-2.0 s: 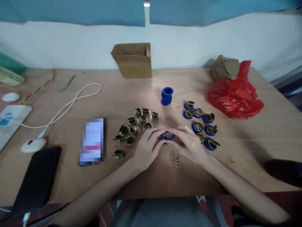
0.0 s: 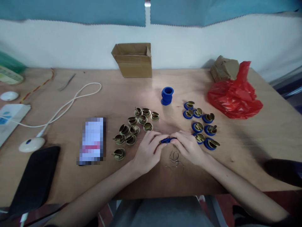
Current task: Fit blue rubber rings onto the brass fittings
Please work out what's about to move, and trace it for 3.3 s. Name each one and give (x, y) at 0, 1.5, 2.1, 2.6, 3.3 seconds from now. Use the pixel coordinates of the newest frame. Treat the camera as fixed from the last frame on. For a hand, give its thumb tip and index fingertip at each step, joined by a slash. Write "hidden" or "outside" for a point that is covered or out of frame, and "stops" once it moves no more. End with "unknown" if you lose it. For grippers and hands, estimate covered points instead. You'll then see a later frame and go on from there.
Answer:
left hand: (164, 141)/(169, 136) (163, 140)/(164, 141) (162, 140)/(163, 142) (162, 138)/(163, 141) (164, 140)/(166, 138)

